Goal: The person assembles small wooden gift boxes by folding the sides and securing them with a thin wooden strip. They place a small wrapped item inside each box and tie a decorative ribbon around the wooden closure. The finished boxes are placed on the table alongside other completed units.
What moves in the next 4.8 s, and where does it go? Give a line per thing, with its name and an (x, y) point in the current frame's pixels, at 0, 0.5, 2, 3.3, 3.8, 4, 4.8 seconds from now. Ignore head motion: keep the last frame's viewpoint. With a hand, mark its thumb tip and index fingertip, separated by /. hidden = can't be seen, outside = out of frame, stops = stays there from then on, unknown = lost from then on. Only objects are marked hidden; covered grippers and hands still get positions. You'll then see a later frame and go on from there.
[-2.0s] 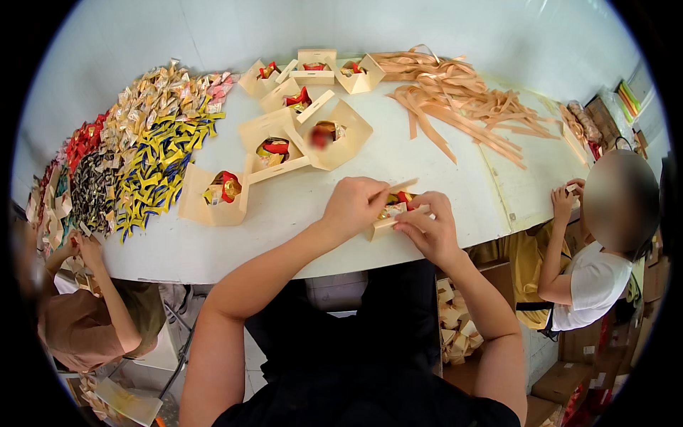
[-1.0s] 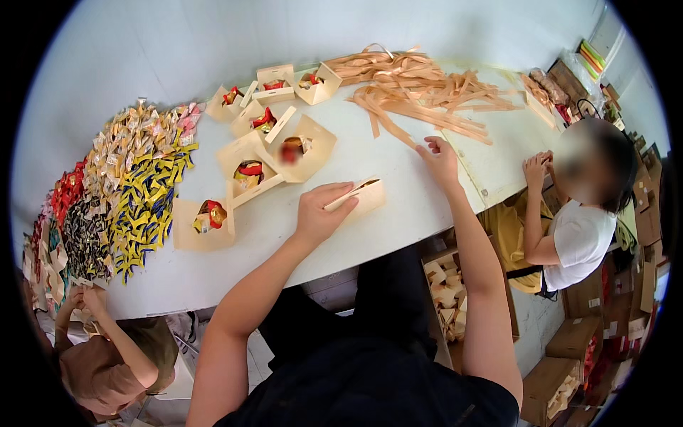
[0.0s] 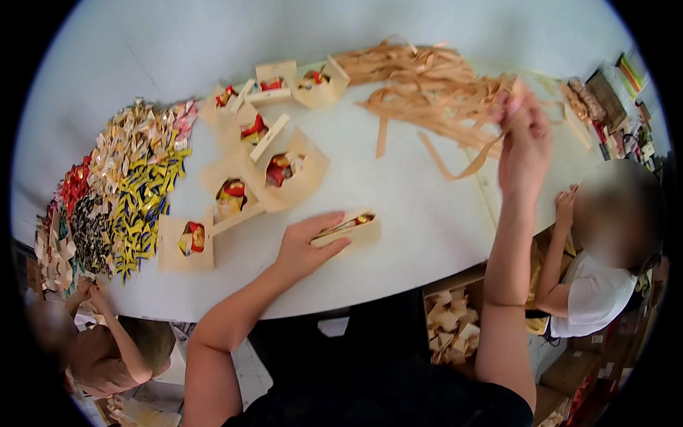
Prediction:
cream gift box with sweets: (352, 231) (346, 229) (346, 246) (347, 252) (343, 253) (332, 260) (339, 269)
single peach ribbon: (482, 155) (436, 235) (420, 246) (371, 260) (359, 259) (341, 264) (302, 249)
left hand: (346, 241)/(342, 215) (349, 246)/(343, 214) (338, 238)/(341, 236) (311, 270)/(301, 262) (324, 285)/(326, 281) (313, 249)/(326, 251) (337, 244)/(348, 250)
right hand: (516, 103)/(510, 89) (373, 234)/(373, 236) (350, 239)/(355, 242) (341, 254)/(369, 261) (337, 247)/(357, 263) (324, 257)/(345, 269) (361, 214)/(362, 231)

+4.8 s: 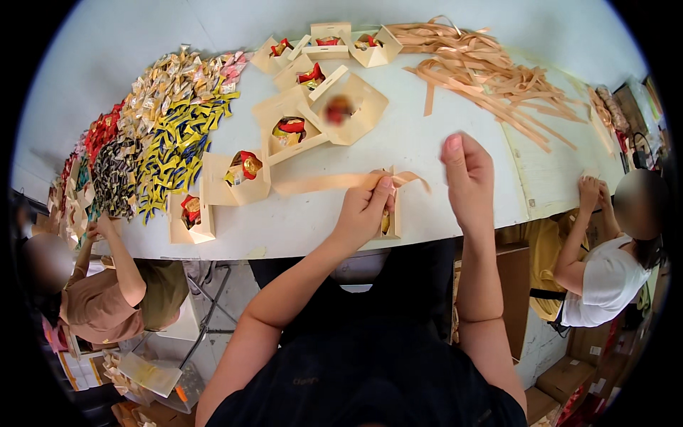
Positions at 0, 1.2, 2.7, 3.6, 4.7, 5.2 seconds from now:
cream gift box with sweets: (387, 208) (393, 204) (367, 200) (375, 213) (475, 275) hidden
single peach ribbon: (357, 181) (385, 199) (367, 202) (378, 201) (487, 269) hidden
left hand: (389, 182)/(397, 192) (392, 198)/(401, 191) (349, 227)/(352, 222) (368, 202)/(359, 193) (290, 254)/(285, 244) (168, 218)/(168, 213)
right hand: (426, 143)/(421, 164) (392, 191)/(403, 193) (385, 192)/(387, 190) (389, 217)/(391, 209) (512, 257)/(514, 255) (269, 244)/(250, 209)

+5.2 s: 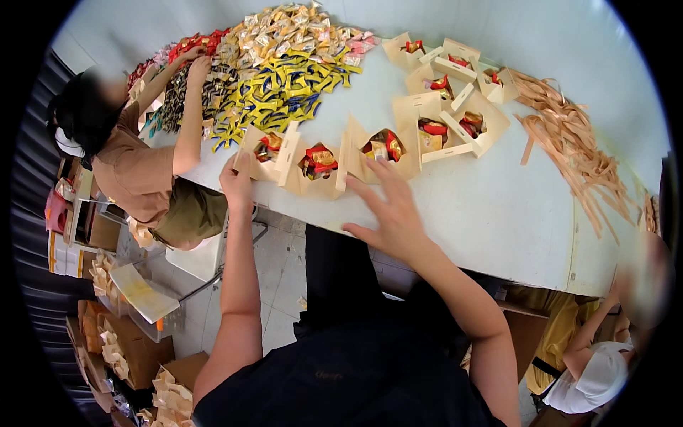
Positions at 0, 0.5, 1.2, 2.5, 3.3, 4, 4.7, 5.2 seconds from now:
cream gift box with sweets: (267, 152) (348, 164) (430, 220) (447, 244) (441, 232) (450, 229) stops
cream gift box with sweets: (318, 167) (397, 177) (474, 171) stops
cream gift box with sweets: (381, 149) (452, 164) (528, 181) stops
cream gift box with sweets: (430, 130) (479, 137) (546, 150) stops
cream gift box with sweets: (477, 124) (508, 121) (531, 113) stops
cream gift box with sweets: (438, 88) (443, 91) (475, 111) stops
bundle of peach ribbons: (533, 91) (533, 91) (533, 91) (533, 91) (533, 91) (524, 84) (570, 12) (304, 208)
left hand: (244, 156)/(244, 152) (325, 168)/(326, 155) (398, 205)/(410, 183) (441, 249)/(451, 233) (423, 240)/(428, 223) (433, 250)/(437, 228) (430, 275)/(395, 192) (373, 117)/(393, 89)
right hand: (356, 222)/(357, 182) (409, 214)/(417, 186) (455, 243)/(451, 233) (449, 247)/(460, 240) (568, 143)/(575, 128) (537, 97)/(536, 92) unknown

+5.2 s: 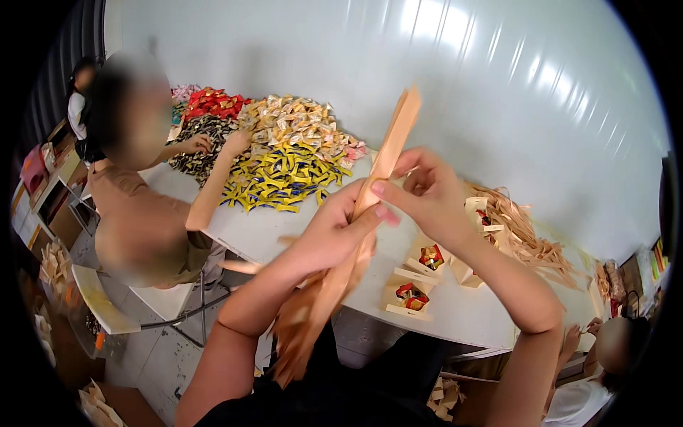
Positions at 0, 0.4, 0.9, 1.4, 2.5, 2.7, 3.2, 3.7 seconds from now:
cream gift box with sweets: (355, 207) (355, 207) (355, 207) (355, 207) (355, 207) (350, 210) (385, 219) (393, 218)
bundle of peach ribbons: (347, 240) (327, 283) (324, 282) (306, 282) (336, 145) (337, 143) (384, 171) (389, 187)
left hand: (383, 203)/(392, 190) (361, 238)/(362, 225) (360, 257)/(353, 255) (339, 273)/(350, 246) (344, 113)/(344, 114) (354, 99)/(356, 97) (407, 158)/(408, 153) (412, 142)/(410, 140)
right hand: (384, 182)/(394, 178) (364, 221)/(370, 216) (388, 212)/(396, 207) (404, 201)/(405, 197) (363, 265)/(368, 246) (342, 227)/(355, 197) (373, 237)/(381, 209) (425, 194)/(421, 196)

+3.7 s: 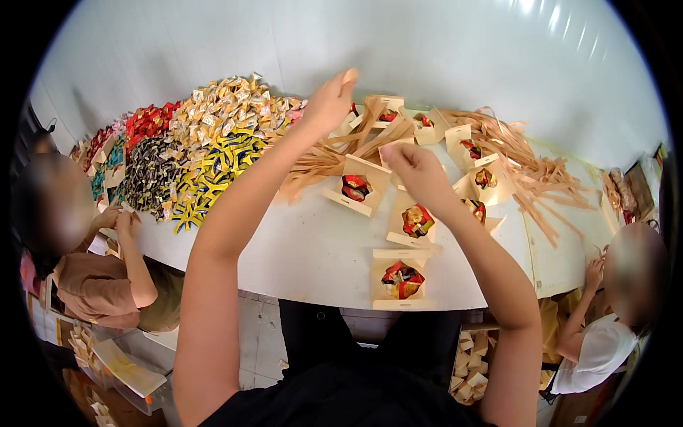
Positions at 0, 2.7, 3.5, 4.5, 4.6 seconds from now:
cream gift box with sweets: (401, 280) (401, 280) (384, 293) stops
single peach ribbon: hidden hidden (437, 264) (416, 306) (415, 307)
left hand: (355, 87)/(353, 85) (331, 178)/(318, 158) (373, 292)/(376, 285) (378, 298)/(376, 280) (378, 298)/(376, 281)
right hand: (384, 154)/(383, 154) (566, 289)/(577, 286) (395, 295)/(393, 288) (405, 296)/(408, 300) (405, 295)/(406, 302)

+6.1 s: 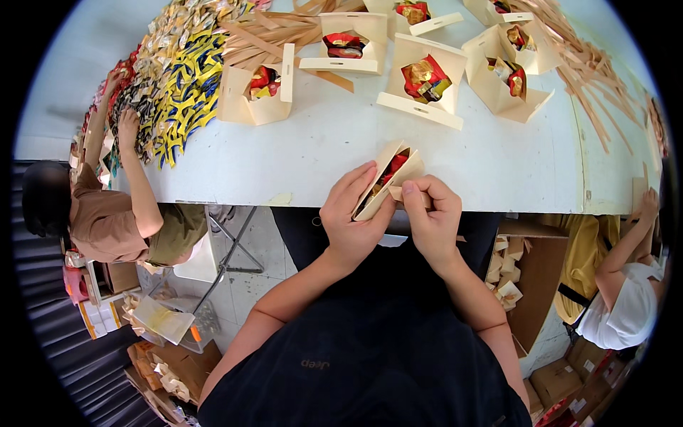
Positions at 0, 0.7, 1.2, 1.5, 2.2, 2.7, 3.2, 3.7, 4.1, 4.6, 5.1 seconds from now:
cream gift box with sweets: (387, 181) (390, 186) (388, 184) (390, 181) (452, 197) (513, 204) (521, 208) (527, 197) (531, 208) (527, 203) (539, 208)
single peach ribbon: (422, 203) (415, 204) (369, 181) (373, 179) (466, 193) (520, 165) (526, 164) (524, 201) (531, 190) (526, 187) (542, 190)
left hand: (388, 195)/(374, 167) (374, 194)/(373, 178) (282, 159)/(294, 161) (299, 193)/(313, 200) (437, 154)/(450, 146) (522, 170)/(522, 181) (535, 175)/(535, 183) (535, 178)/(533, 189) (537, 192)/(538, 193) (528, 179)/(542, 179) (530, 165)/(537, 155)
right hand: (406, 185)/(401, 191) (388, 182)/(392, 184) (372, 193)/(407, 198) (377, 190)/(406, 197) (462, 215)/(480, 218) (567, 165)/(553, 185) (537, 171)/(530, 185) (525, 241)/(529, 233) (535, 189)/(537, 189) (532, 182)/(526, 180) (573, 200)/(567, 197)

